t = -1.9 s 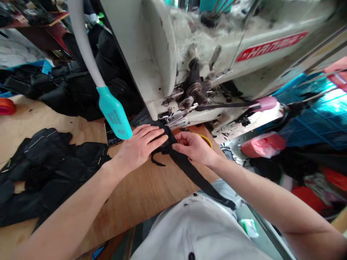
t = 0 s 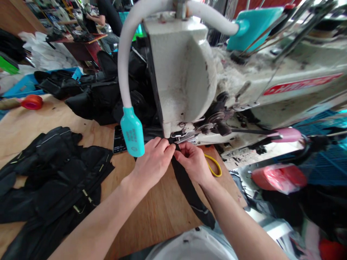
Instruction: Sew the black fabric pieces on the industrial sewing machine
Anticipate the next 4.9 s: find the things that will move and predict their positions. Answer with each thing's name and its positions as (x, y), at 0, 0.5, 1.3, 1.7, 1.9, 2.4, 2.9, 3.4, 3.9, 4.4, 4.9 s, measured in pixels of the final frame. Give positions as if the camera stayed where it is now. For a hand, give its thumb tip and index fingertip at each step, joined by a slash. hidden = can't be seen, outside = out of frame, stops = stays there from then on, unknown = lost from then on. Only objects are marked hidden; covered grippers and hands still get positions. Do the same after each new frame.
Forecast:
black fabric piece with reflective stripe: (175, 162) (173, 159) (173, 158) (158, 142) (173, 156) (176, 159) (176, 161) (178, 157) (178, 160) stops
left hand: (170, 150)/(173, 147) (164, 155)/(171, 147) (164, 164)/(172, 153) (175, 155)/(178, 148) (169, 164)/(173, 148) (172, 161)/(178, 153) (169, 161)/(179, 155) (169, 164)/(179, 159) (170, 159)/(179, 156) (172, 160)/(180, 158) (173, 157)/(181, 156)
right hand: (173, 153)/(175, 153) (175, 154)/(175, 154) (175, 153)/(175, 155) (176, 153)/(174, 154) (176, 155)/(176, 155) (173, 159)/(177, 157) (178, 165)/(178, 160) (179, 164)/(177, 163) stops

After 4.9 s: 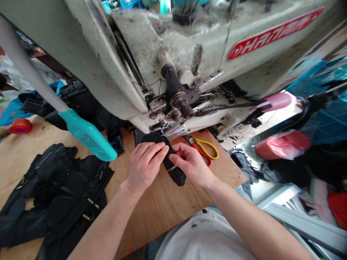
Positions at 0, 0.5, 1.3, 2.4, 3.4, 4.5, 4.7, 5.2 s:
black fabric piece with reflective stripe: (167, 153) (167, 155) (162, 155) (157, 149) (140, 145) (144, 151) (145, 152) (149, 146)
left hand: (162, 151)/(169, 148) (162, 150)/(168, 146) (158, 142)/(161, 139) (150, 138)/(156, 135) (159, 154)/(162, 144) (159, 167)/(161, 152) (159, 171)/(164, 154) (167, 163)/(171, 146)
right hand: (167, 156)/(169, 156) (166, 154)/(169, 154) (160, 143)/(162, 144) (158, 140)/(164, 146) (159, 148)/(162, 148) (161, 154)/(165, 152) (165, 153)/(166, 154) (170, 150)/(166, 151)

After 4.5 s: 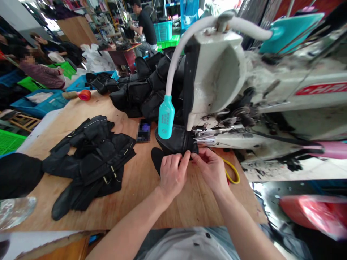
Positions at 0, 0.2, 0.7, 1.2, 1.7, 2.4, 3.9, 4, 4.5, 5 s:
black fabric piece with reflective stripe: (175, 145) (175, 146) (180, 143) (181, 138) (178, 138) (179, 142) (165, 150) (163, 149) (162, 152) (171, 141)
left hand: (181, 164)/(188, 152) (183, 167)/(192, 155) (192, 164)/(200, 150) (190, 157)/(195, 148) (193, 157)/(197, 143) (189, 158)/(195, 147) (193, 152)/(193, 147) (192, 154)/(193, 144) (191, 152)/(191, 150) (187, 154)/(192, 145)
right hand: (191, 153)/(192, 154) (193, 154)/(192, 156) (197, 153)/(193, 153) (190, 151)/(191, 152) (196, 148)/(194, 147) (194, 150)/(194, 150) (190, 143)/(193, 147) (189, 142)/(193, 146) (191, 148)/(192, 152) (190, 149)/(191, 152)

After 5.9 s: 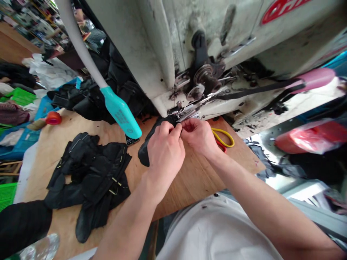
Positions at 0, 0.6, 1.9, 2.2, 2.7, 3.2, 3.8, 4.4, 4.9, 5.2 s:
black fabric piece with reflective stripe: (151, 134) (153, 137) (158, 128) (176, 141) (172, 135) (173, 134) (173, 135) (153, 119) (157, 128) (159, 132)
left hand: (177, 136)/(180, 125) (179, 135)/(181, 128) (181, 140)/(184, 134) (176, 130)/(179, 125) (171, 124)/(173, 121) (168, 126)/(172, 120) (166, 126)/(171, 120) (165, 130)/(170, 122) (172, 139)/(175, 125) (180, 138)/(179, 125)
right hand: (180, 130)/(180, 130) (185, 134)/(182, 133) (186, 142)/(186, 140) (181, 134)/(181, 134) (177, 129)/(180, 131) (176, 127)/(180, 130) (176, 128)/(180, 130) (176, 131)/(180, 130) (182, 137)/(181, 133) (180, 137)/(181, 132)

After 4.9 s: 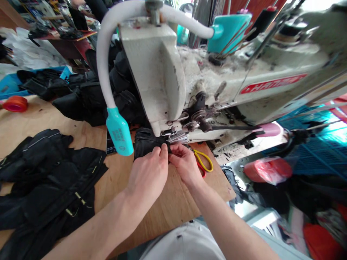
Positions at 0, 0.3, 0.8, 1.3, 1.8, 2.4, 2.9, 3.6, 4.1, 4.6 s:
black fabric piece with reflective stripe: (146, 144) (147, 148) (148, 150) (149, 147) (154, 148) (151, 143) (159, 144) (152, 136) (150, 141) (155, 138)
left hand: (159, 158)/(164, 144) (167, 157)/(168, 144) (167, 158)/(167, 142) (166, 154)/(169, 144) (166, 173)/(170, 156) (172, 168)/(171, 161) (162, 170)/(170, 162) (162, 156)/(170, 149) (168, 155)/(168, 156) (163, 159)/(168, 154)
right hand: (168, 157)/(168, 153) (167, 157)/(168, 151) (167, 157)/(168, 151) (166, 156)/(168, 151) (166, 152)/(170, 149) (166, 164)/(169, 152) (172, 163)/(173, 161) (166, 151)/(168, 148) (163, 160)/(172, 152) (167, 162)/(171, 154)

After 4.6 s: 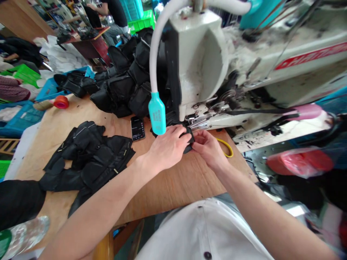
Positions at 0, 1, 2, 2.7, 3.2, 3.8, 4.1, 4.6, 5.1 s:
black fabric piece with reflective stripe: (177, 123) (181, 128) (164, 121) (178, 141) (177, 143) (181, 142) (183, 139) (163, 133) (184, 138)
left hand: (186, 141)/(189, 138) (183, 135)/(189, 130) (181, 129)/(187, 123) (177, 129)/(184, 126) (183, 129)/(185, 128) (184, 128)/(187, 128) (185, 130)/(188, 129) (184, 131)/(186, 131) (183, 136)/(184, 130)
right hand: (189, 145)/(192, 138) (189, 134)/(190, 134) (183, 131)/(189, 132) (188, 139)/(189, 136) (189, 138)/(189, 136) (189, 139)/(190, 136) (188, 136)/(189, 133) (189, 136)/(188, 133) (189, 138)/(190, 135)

